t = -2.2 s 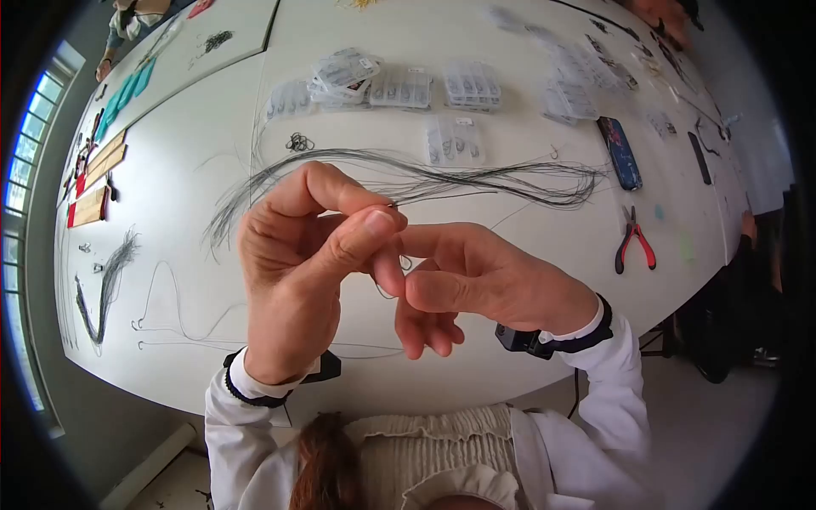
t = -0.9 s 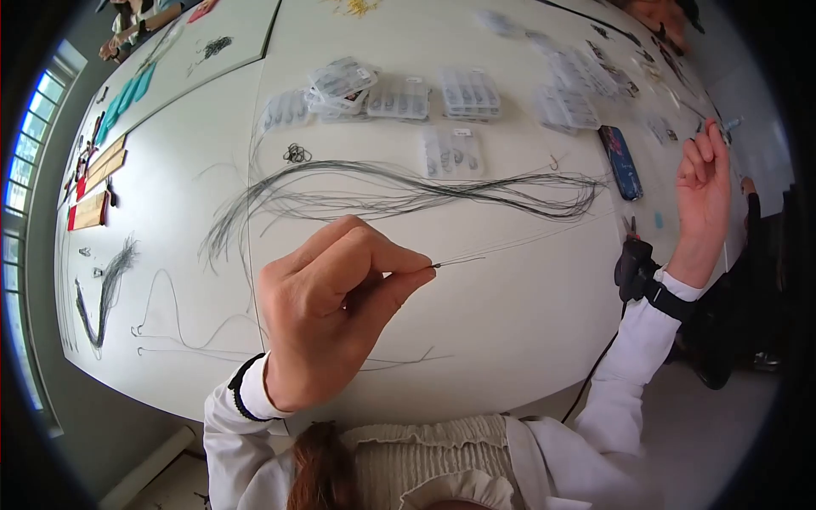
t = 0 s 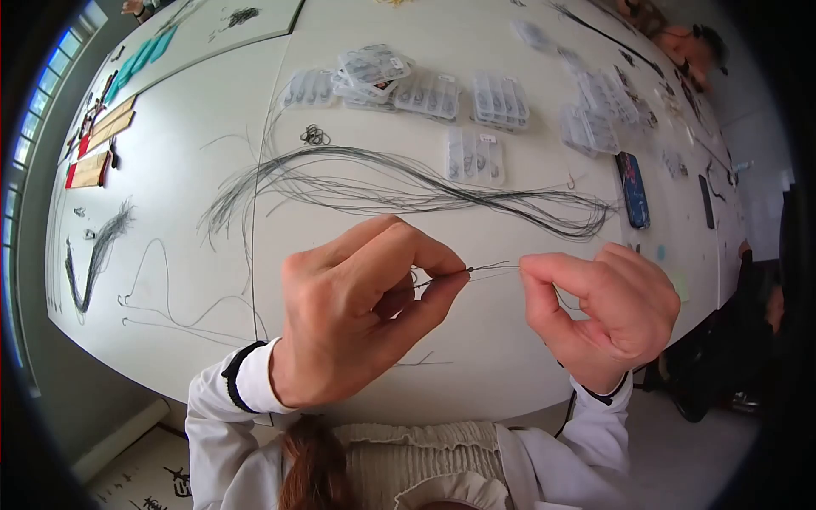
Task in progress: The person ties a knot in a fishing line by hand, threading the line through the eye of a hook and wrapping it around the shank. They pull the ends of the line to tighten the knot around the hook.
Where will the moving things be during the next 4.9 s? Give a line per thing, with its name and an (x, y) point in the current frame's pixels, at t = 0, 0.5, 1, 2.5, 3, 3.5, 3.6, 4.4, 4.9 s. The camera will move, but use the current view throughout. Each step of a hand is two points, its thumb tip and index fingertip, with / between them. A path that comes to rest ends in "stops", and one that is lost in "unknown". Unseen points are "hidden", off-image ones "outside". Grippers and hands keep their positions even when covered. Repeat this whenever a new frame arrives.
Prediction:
small black fishing hook: (462, 270) (459, 270) (457, 273) (454, 287) (455, 289) (455, 294) (454, 295) (453, 287) (451, 284)
thin dark fishing line: (497, 266) (496, 268) (492, 267) (468, 284) (471, 285) (470, 290) (469, 292) (471, 286) (485, 279)
left hand: (437, 281)/(438, 277) (433, 279)/(438, 276) (429, 282)/(434, 279) (438, 299)/(438, 286) (446, 298)/(444, 279) (443, 306)/(441, 290) (443, 306)/(442, 291) (420, 298)/(421, 292) (417, 298)/(417, 293)
right hand: (543, 273)/(544, 262) (565, 284)/(549, 270) (558, 280)/(545, 263) (477, 281)/(481, 288) (477, 286)/(480, 290) (480, 289)/(478, 292) (480, 290)/(479, 293) (483, 286)/(469, 275) (511, 297)/(520, 271)

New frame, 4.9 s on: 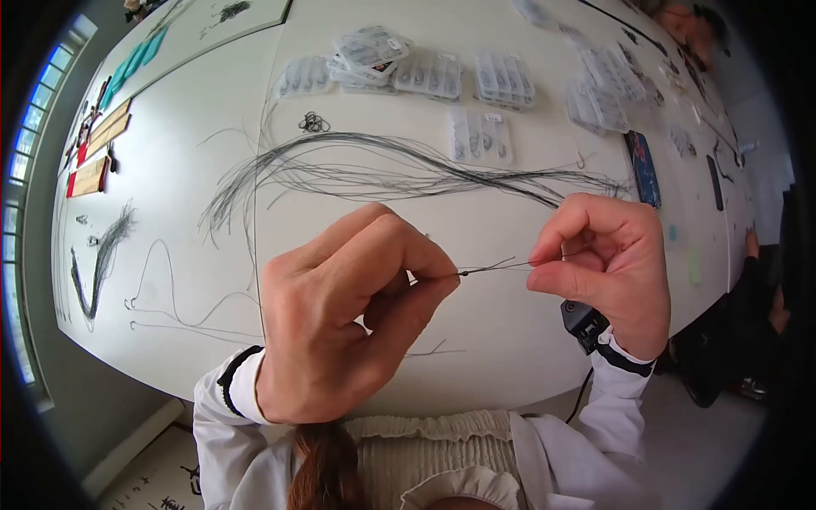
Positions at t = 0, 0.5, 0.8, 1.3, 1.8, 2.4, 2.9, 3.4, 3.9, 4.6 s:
small black fishing hook: (460, 273) (461, 278) (461, 281) (469, 289) (467, 279) (471, 297) (452, 275) (478, 320) (443, 257) (487, 316)
thin dark fishing line: (497, 266) (496, 273) (510, 271) (522, 273) (531, 263) (528, 278) (493, 269) (486, 290) (448, 280) (482, 294)
left hand: (424, 289)/(424, 284) (425, 287)/(427, 286) (425, 291)/(425, 291) (439, 295)/(441, 295) (455, 309)/(450, 259) (442, 305)/(440, 297) (416, 287)/(422, 285) (447, 322)/(444, 324) (405, 262)/(402, 267) (453, 310)/(458, 313)
right hand: (525, 285)/(534, 256) (531, 275)/(545, 275) (515, 303)/(519, 237) (479, 298)/(481, 286) (496, 286)/(493, 284) (484, 299)/(489, 294) (504, 328)/(487, 219) (497, 271)/(512, 258) (461, 318)/(465, 302) (493, 272)/(508, 262)

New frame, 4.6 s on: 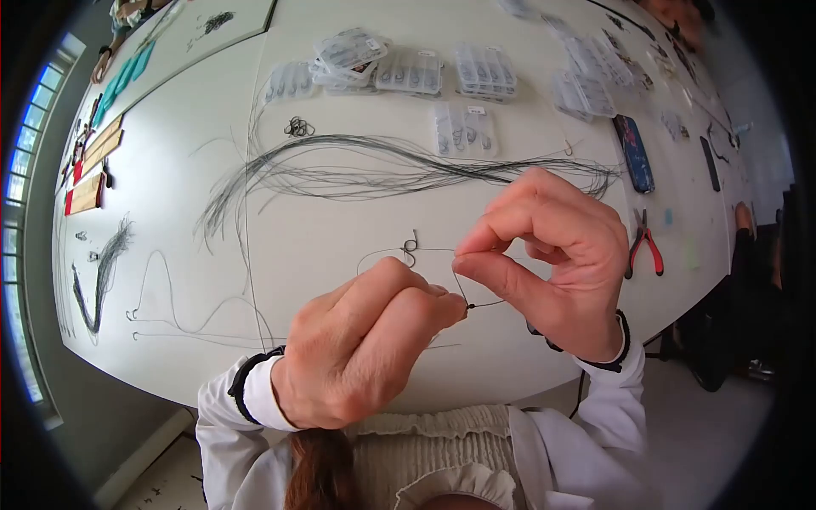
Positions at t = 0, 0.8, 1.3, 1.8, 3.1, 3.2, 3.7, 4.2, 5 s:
small black fishing hook: (468, 306) (438, 272) (454, 288) (441, 272) (422, 256) (424, 256) (438, 261) (451, 286) (453, 284)
thin dark fishing line: (460, 284) (461, 266) (465, 280) (460, 255) (436, 267) (435, 269) (448, 254) (454, 267) (465, 265)
left hand: (434, 302)/(436, 304) (402, 278)/(407, 277) (422, 287)/(426, 287) (403, 279)/(411, 279) (388, 267)/(383, 268) (390, 268)/(382, 266) (399, 279)/(398, 274) (409, 288)/(428, 280) (421, 290)/(425, 290)
right hand: (471, 261)/(484, 250) (439, 278)/(424, 262) (473, 295)/(484, 273) (448, 316)/(436, 258) (501, 288)/(470, 276) (496, 290)/(466, 271) (465, 273)/(451, 263) (472, 280)/(466, 267) (468, 281)/(462, 263)

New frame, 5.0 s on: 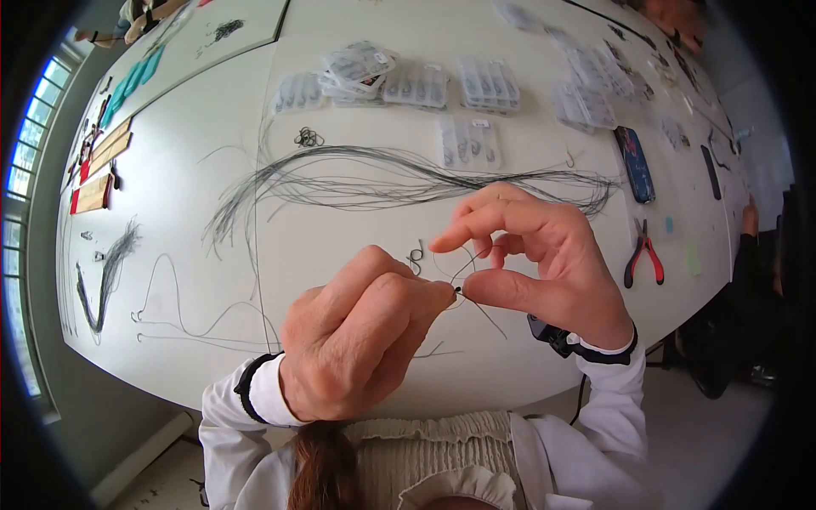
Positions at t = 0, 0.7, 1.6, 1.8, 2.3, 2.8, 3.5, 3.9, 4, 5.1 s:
small black fishing hook: (456, 289) (462, 291) (431, 265) (431, 265) (447, 276) (464, 303) (441, 284) (450, 290) (452, 294) (447, 287)
thin dark fishing line: (468, 272) (466, 261) (444, 251) (446, 256) (451, 281) (451, 276) (446, 262) (443, 263) (444, 263) (463, 277)
left hand: (427, 295)/(430, 295) (435, 303)/(437, 292) (414, 275)/(402, 274) (420, 274)/(409, 273) (411, 285)/(410, 286) (429, 307)/(424, 303) (416, 303)/(410, 298) (414, 304)/(418, 301) (419, 305)/(423, 299) (420, 302)/(415, 304)
right hand: (471, 286)/(466, 270) (481, 295)/(485, 285) (465, 290)/(466, 262) (462, 288)/(462, 267) (498, 316)/(484, 325) (470, 283)/(479, 269) (462, 305)/(468, 279) (463, 313)/(461, 283) (459, 305)/(461, 292) (459, 302)/(467, 274)

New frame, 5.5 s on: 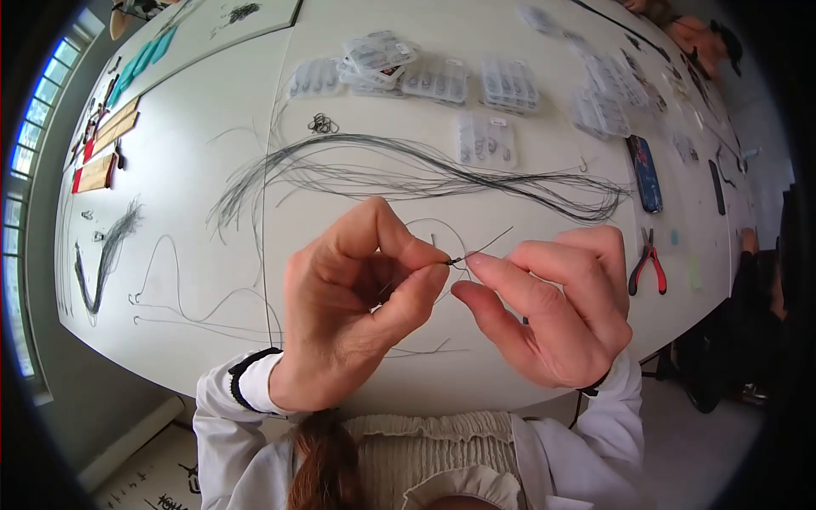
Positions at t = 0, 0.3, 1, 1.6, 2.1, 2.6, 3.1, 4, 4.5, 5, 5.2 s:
small black fishing hook: (453, 261) (457, 267) (455, 264) (471, 282) (482, 297) (464, 281) (470, 286) (466, 282) (464, 275) (465, 280) (470, 286)
thin dark fishing line: (469, 255) (469, 263) (472, 258) (480, 269) (462, 264) (479, 287) (460, 261) (478, 278) (474, 269) (474, 276) (479, 282)
left hand: (440, 270)/(423, 273) (439, 276)/(427, 275) (440, 281)/(427, 282) (431, 292)/(437, 292) (441, 301)/(445, 301) (434, 293)/(444, 293) (430, 288)/(438, 290) (430, 290)/(434, 288) (430, 292)/(429, 289) (432, 290)/(431, 288) (436, 295)/(440, 295)
right hand: (479, 288)/(485, 264) (480, 295)/(483, 273) (498, 283)/(478, 283) (497, 284)/(496, 278) (487, 286)/(490, 281) (473, 270)/(467, 255) (486, 296)/(493, 282) (482, 295)/(487, 275) (489, 283)/(493, 257) (488, 292)/(493, 276) (489, 295)/(496, 286)

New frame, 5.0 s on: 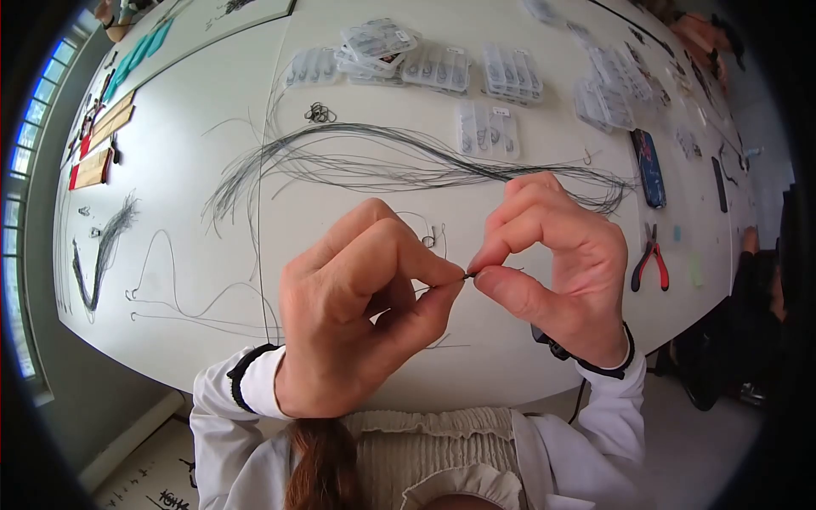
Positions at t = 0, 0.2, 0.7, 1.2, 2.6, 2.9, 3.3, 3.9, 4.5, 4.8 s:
small black fishing hook: (467, 277) (473, 283) (452, 256) (455, 276) (471, 292) (477, 295) (471, 288) (438, 261) (455, 266) (474, 286)
thin dark fishing line: (477, 273) (482, 280) (477, 247) (478, 269) (487, 288) (485, 293) (482, 286) (470, 254) (454, 281) (467, 272)
left hand: (432, 287)/(431, 286) (436, 293)/(441, 293) (418, 273)/(412, 272) (423, 289)/(428, 284) (429, 301)/(446, 293) (438, 294)/(455, 293) (435, 290)/(443, 291) (414, 278)/(409, 277) (413, 278)/(418, 278) (424, 294)/(437, 292)
right hand: (491, 289)/(496, 274) (492, 293)/(499, 284) (450, 291)/(445, 225) (449, 310)/(447, 305) (478, 303)/(478, 287) (488, 290)/(495, 284) (490, 294)/(497, 285) (481, 308)/(496, 274) (476, 323)/(472, 294) (496, 282)/(503, 279)

